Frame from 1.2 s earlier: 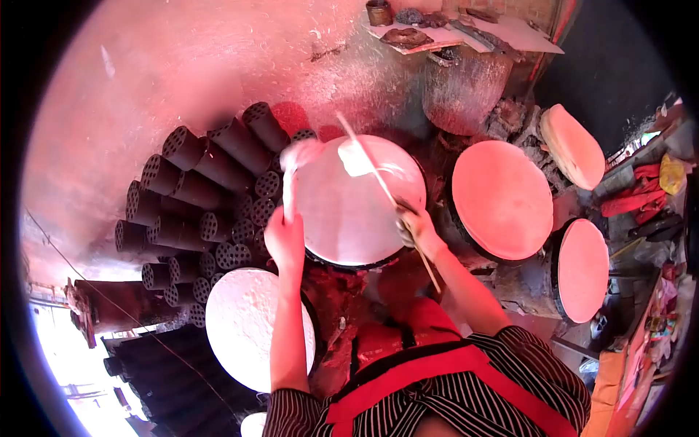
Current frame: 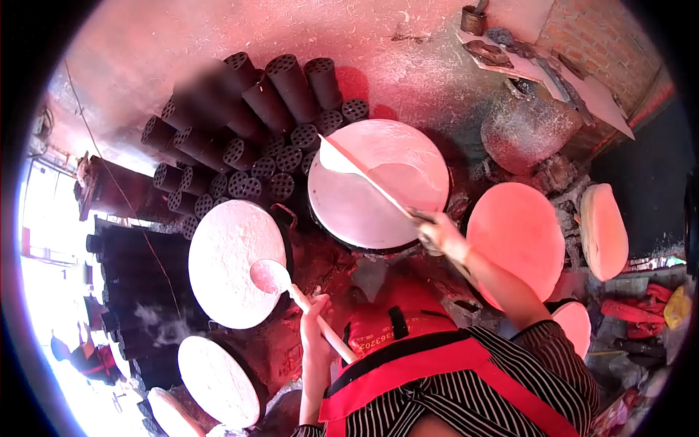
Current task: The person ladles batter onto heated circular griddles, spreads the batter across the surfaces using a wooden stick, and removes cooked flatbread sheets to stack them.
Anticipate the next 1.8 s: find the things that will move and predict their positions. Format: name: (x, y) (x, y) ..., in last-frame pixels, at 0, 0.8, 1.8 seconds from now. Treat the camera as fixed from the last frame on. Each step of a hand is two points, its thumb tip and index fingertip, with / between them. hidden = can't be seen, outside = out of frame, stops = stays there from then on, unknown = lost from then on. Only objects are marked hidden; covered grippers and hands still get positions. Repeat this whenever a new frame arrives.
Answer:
ladle with wooden handle: (298, 297) (335, 342) (293, 320)
long wooden spreading stick: (393, 202) (388, 177) (440, 243)
left hand: (322, 303)/(321, 298) (344, 330)/(339, 318) (312, 341)/(314, 327)
right hand: (417, 221)/(408, 213) (434, 191)/(422, 183) (460, 305)/(450, 296)

